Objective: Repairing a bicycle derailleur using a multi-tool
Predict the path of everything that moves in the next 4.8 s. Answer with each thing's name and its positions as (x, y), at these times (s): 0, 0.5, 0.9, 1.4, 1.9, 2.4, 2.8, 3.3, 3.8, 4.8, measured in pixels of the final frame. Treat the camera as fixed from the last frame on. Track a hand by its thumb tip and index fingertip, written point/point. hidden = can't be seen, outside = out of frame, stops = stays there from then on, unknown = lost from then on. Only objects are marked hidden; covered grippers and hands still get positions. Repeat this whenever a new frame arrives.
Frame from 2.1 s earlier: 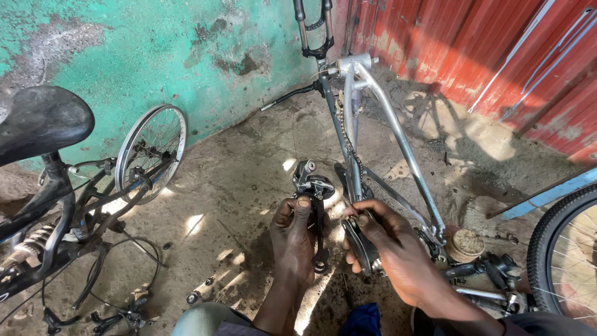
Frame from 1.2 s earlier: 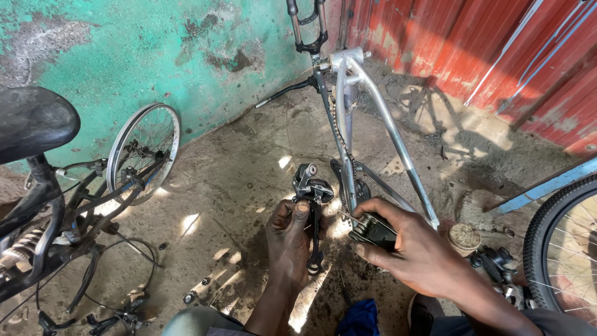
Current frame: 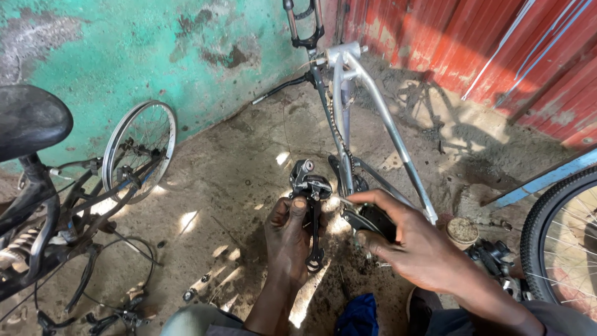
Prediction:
black and silver rear derailleur: (311, 190) (317, 194) (325, 195) (331, 196) (331, 196) (315, 188) (317, 191) (319, 191) stops
folding hex key multi-tool: (367, 222) (357, 233) (356, 231) (358, 230) (357, 228) (360, 228) (362, 232) (370, 222) (384, 230) (368, 235)
left hand: (304, 202)/(307, 211) (306, 201)/(314, 211) (318, 207)/(322, 217) (323, 210)/(327, 216) (323, 208)/(325, 216) (307, 202)/(312, 213) (311, 203)/(311, 213) (313, 203)/(313, 215) (315, 204)/(313, 213) (316, 207)/(317, 215)
right hand: (365, 246)/(349, 204) (352, 242)/(341, 209) (353, 239)/(344, 207) (354, 238)/(348, 209) (351, 237)/(347, 207) (352, 245)/(345, 209) (356, 250)/(346, 217) (358, 248)/(358, 208) (373, 214)/(375, 198) (355, 253)/(353, 220)

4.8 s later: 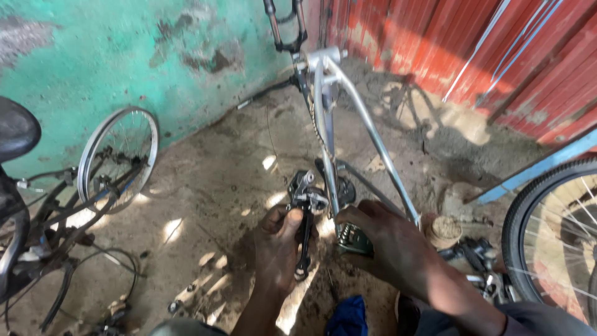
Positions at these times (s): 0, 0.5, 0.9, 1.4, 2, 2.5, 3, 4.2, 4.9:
black and silver rear derailleur: (307, 199) (308, 198) (311, 198) (311, 199) (314, 197) (323, 203) (310, 199) stops
folding hex key multi-tool: (354, 239) (365, 241) (369, 252) (364, 247) (363, 260) (361, 258) (364, 257) (363, 263) (350, 255)
left hand: (301, 213)/(303, 220) (304, 215)/(302, 224) (304, 214)/(307, 214) (305, 214)/(306, 214) (310, 212)/(306, 223) (315, 223)/(312, 222) (297, 208)/(311, 220) (302, 211)/(311, 219) (297, 208)/(313, 223)
right hand: (343, 257)/(339, 224) (348, 245)/(352, 223) (358, 232)/(364, 223) (365, 225)/(367, 218) (356, 233)/(352, 227) (362, 221)/(356, 223) (351, 247)/(348, 231) (360, 238)/(349, 236) (347, 238)/(337, 216)

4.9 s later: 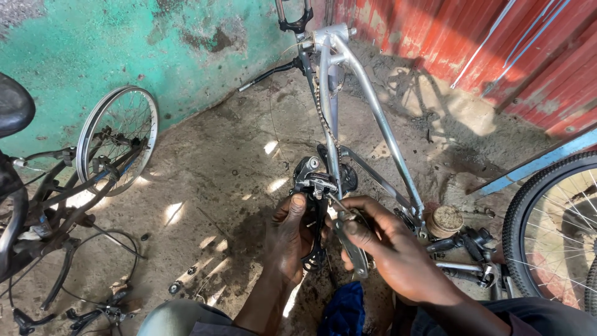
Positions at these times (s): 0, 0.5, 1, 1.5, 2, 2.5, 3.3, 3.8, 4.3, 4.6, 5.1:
black and silver rear derailleur: (315, 186) (326, 190) (329, 190) (327, 190) (329, 190) (326, 192) (335, 196) (330, 192) (328, 195) (329, 195) (320, 196)
folding hex key multi-tool: (353, 245) (363, 229) (357, 225) (353, 222) (353, 223) (349, 221) (355, 220) (357, 217) (358, 224) (358, 225) (359, 220)
left hand: (299, 196)/(315, 212) (312, 201)/(323, 200) (318, 202)/(326, 210) (316, 200)/(325, 205) (319, 202)/(325, 209) (319, 209)/(322, 208) (336, 221)/(323, 208) (335, 219)/(323, 201) (337, 212)/(320, 187) (334, 214)/(320, 196) (325, 220)/(317, 198)
right hand: (350, 228)/(340, 205) (353, 236)/(350, 205) (349, 232)/(340, 202) (349, 226)/(345, 199) (345, 233)/(345, 208) (343, 224)/(346, 203) (338, 223)/(352, 206) (345, 233)/(354, 219) (352, 230)/(351, 215) (347, 228)/(348, 213) (346, 230)/(352, 210)

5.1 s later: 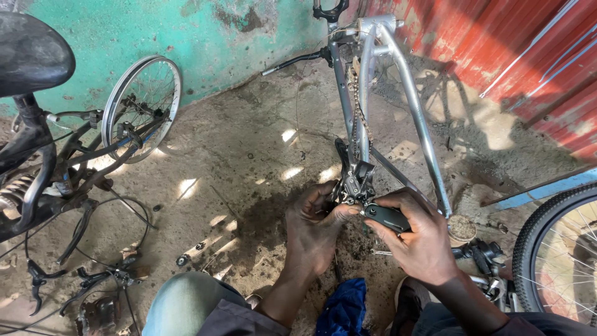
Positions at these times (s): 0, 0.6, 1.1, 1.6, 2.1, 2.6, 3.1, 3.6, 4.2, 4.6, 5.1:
black and silver rear derailleur: (354, 188) (357, 190) (357, 197) (353, 194) (354, 188) (353, 187) (351, 186) (353, 193) (376, 208) (359, 197) (353, 194)
folding hex key multi-tool: (386, 217) (389, 218) (381, 234) (380, 227) (374, 226) (377, 226) (387, 219) (385, 230) (396, 243) (381, 230) (383, 226)
left hand: (356, 212)/(348, 190) (349, 219)/(337, 188) (360, 225)/(344, 189) (358, 218)/(344, 191) (357, 210)/(346, 184) (353, 212)/(342, 184) (356, 208)/(346, 191) (351, 217)/(340, 184) (372, 240)/(343, 187) (355, 218)/(334, 183) (351, 215)/(331, 177)
right hand: (370, 225)/(380, 207) (379, 224)/(381, 208) (384, 220)/(383, 215) (380, 216)/(376, 204) (365, 228)/(380, 191) (370, 226)/(385, 204) (380, 222)/(387, 203) (387, 212)/(374, 220) (383, 250)/(385, 229) (368, 246)/(365, 213) (369, 236)/(370, 210)

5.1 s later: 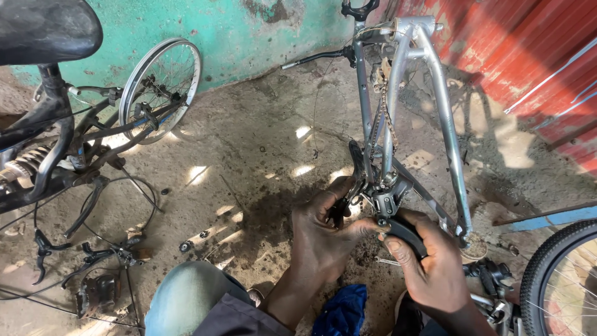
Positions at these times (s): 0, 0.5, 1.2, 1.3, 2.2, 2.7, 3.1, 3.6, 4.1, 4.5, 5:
black and silver rear derailleur: (382, 201) (377, 194) (376, 196) (378, 199) (387, 207) (407, 212) (416, 218) (418, 217) (421, 216) (421, 218) (399, 238)
folding hex key multi-tool: (406, 236) (405, 230) (399, 238) (401, 241) (399, 253) (427, 229) (408, 234) (390, 238) (392, 243) (401, 245) (408, 261)
left hand: (380, 223)/(359, 180) (373, 222)/(361, 176) (369, 222)/(366, 190) (376, 223)/(372, 192) (378, 234)/(369, 186) (397, 244)/(385, 196) (387, 245)/(400, 204) (413, 240)/(393, 185) (394, 211)/(401, 198) (370, 195)/(373, 210) (392, 229)/(395, 220)
right hand: (390, 245)/(392, 218) (396, 238)/(394, 214) (415, 217)/(376, 219) (416, 220)/(377, 227) (402, 239)/(378, 224) (393, 229)/(396, 184) (387, 240)/(404, 213) (409, 240)/(405, 241) (407, 235)/(415, 211) (405, 221)/(405, 191) (397, 236)/(411, 207)

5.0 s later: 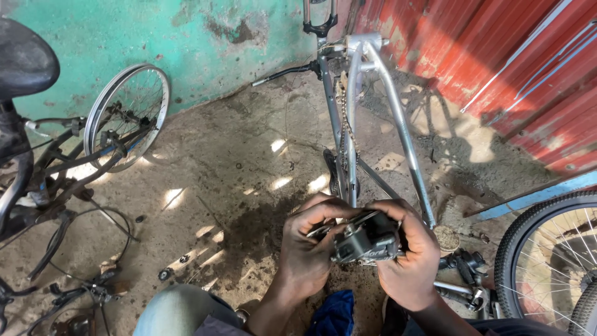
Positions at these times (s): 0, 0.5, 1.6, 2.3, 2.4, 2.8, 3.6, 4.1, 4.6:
black and silver rear derailleur: (362, 238) (360, 242) (355, 201) (325, 210) (323, 209) (299, 195) (287, 185) (342, 226) (354, 235)
folding hex key multi-tool: (373, 259) (400, 246) (368, 259) (358, 262) (353, 267) (367, 258) (372, 257) (373, 257) (373, 269)
left hand: (353, 230)/(354, 221) (362, 241)/(358, 231) (334, 223)/(342, 216) (331, 229)/(317, 216) (327, 226)/(325, 211) (309, 203)/(302, 183) (292, 194)/(304, 178) (343, 212)/(331, 210) (346, 224)/(340, 216)
right hand: (362, 237)/(371, 208) (368, 242)/(375, 220) (363, 223)/(355, 226) (349, 232)/(350, 227) (342, 236)/(340, 234) (352, 238)/(350, 222) (356, 229)/(360, 224) (373, 217)/(369, 216) (367, 228)/(342, 221)

